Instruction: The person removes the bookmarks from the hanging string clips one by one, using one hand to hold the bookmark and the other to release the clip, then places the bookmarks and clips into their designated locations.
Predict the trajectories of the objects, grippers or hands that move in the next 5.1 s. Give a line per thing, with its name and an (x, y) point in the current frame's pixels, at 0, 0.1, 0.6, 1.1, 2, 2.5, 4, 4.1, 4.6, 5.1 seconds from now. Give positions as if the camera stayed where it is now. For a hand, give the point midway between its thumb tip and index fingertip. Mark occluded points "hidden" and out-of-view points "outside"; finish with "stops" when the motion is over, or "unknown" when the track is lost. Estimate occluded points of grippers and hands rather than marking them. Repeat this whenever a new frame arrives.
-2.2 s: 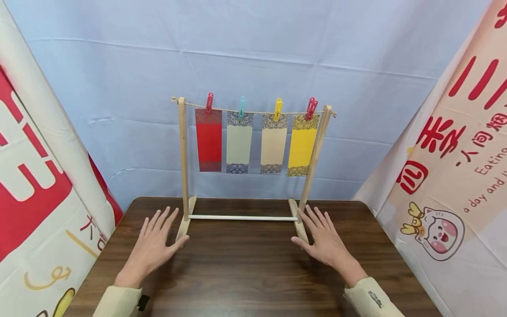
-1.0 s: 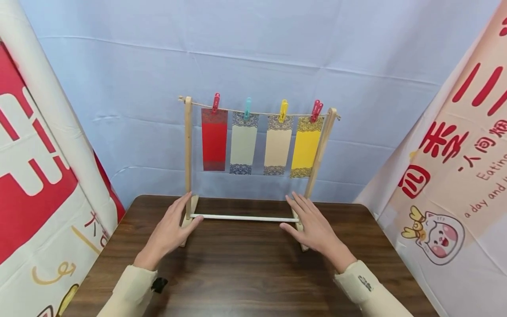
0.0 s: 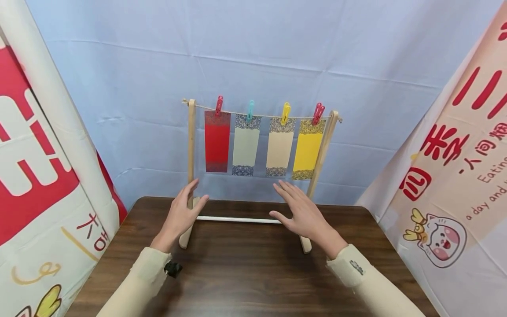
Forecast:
left hand: (209, 188) (210, 187) (211, 179) (213, 175) (217, 168) stops
right hand: (278, 199) (277, 198) (271, 192) (265, 184) (253, 170) (246, 162) (230, 116) (229, 113) (225, 102) (224, 100)

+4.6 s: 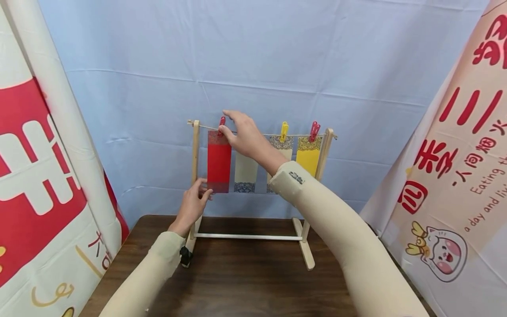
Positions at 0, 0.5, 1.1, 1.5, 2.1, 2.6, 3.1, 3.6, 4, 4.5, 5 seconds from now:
red bookmark: (219, 162) (219, 162) (219, 162) (218, 162) (217, 163) (216, 164) (215, 166) (213, 168) (211, 170) (208, 173) (203, 178)
red clip: (222, 124) (223, 125) (223, 126) (222, 127) (221, 128) (223, 125) (224, 124) (224, 125) (229, 131) (238, 138) (246, 146)
left hand: (218, 187) (218, 186) (218, 186) (216, 186) (215, 188) (215, 189) (214, 191) (214, 193) (212, 196) (209, 200) (205, 205)
right hand: (227, 121) (226, 119) (227, 122) (226, 123) (226, 122) (228, 120) (230, 119) (231, 124) (234, 128) (242, 135) (251, 143)

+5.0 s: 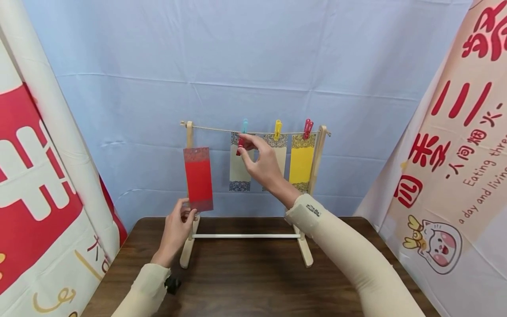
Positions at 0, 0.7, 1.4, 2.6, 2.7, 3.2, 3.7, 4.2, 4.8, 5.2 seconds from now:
red bookmark: (199, 179) (191, 184) (182, 189) (167, 202) (166, 204) (165, 208) (164, 213) (164, 221) (166, 231) (167, 235)
red clip: (240, 145) (253, 158) (267, 172) (297, 196) (300, 199) (310, 206) (316, 213) (320, 219) (321, 226) (321, 229)
left hand: (201, 205) (194, 210) (186, 217) (169, 231) (169, 232) (167, 235) (164, 240) (161, 247) (161, 254) (161, 254)
right hand: (245, 142) (258, 156) (270, 171) (300, 196) (303, 198) (313, 205) (319, 212) (323, 219) (323, 225) (324, 228)

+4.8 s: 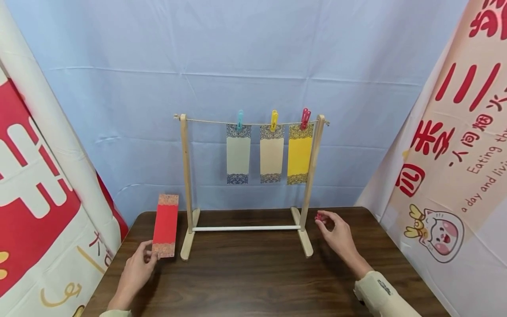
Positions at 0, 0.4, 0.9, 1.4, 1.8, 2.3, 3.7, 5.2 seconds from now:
red bookmark: (166, 225) (167, 229) (170, 230) stops
red clip: (320, 217) (321, 220) (321, 224) (321, 226) (319, 229) (319, 232) (320, 235) (320, 240)
left hand: (161, 248) (162, 248) (163, 248) (163, 248) (164, 248) (162, 250) (162, 252) (179, 236)
right hand: (322, 217) (324, 220) (325, 224) (325, 225) (323, 228) (323, 231) (324, 234) (318, 211)

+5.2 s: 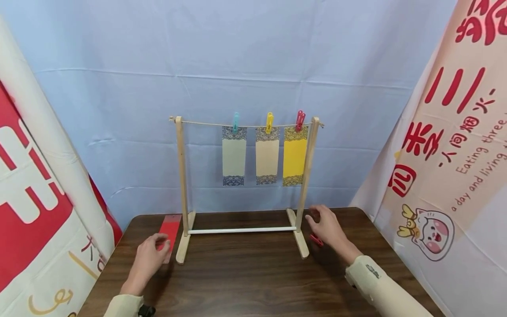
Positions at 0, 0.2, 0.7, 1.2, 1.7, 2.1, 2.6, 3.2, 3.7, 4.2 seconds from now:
left hand: (175, 239) (178, 235) (185, 229) (193, 222) (201, 218) (206, 214) (213, 209) (217, 202) (221, 195) (225, 188)
right hand: (313, 212) (311, 211) (305, 205) (300, 201) (293, 198) (286, 193) (282, 187) (273, 179) (266, 172) (262, 165)

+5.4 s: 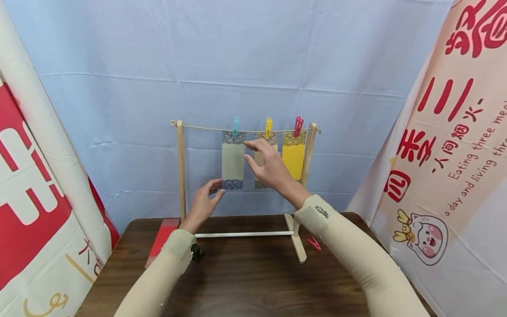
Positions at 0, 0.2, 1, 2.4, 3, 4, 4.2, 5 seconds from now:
gray-green bookmark: (233, 160) (233, 160) (233, 161) (233, 162) (231, 163) (227, 166) (226, 167) (221, 173)
turquoise clip: (236, 126) (236, 126) (236, 126) (236, 131) (235, 132) (236, 128) (236, 127) (246, 135)
left hand: (230, 186) (230, 186) (231, 186) (230, 187) (229, 188) (225, 193) (225, 193) (221, 199)
right hand: (250, 150) (247, 146) (244, 124) (240, 125) (240, 127) (243, 125) (244, 125) (250, 134)

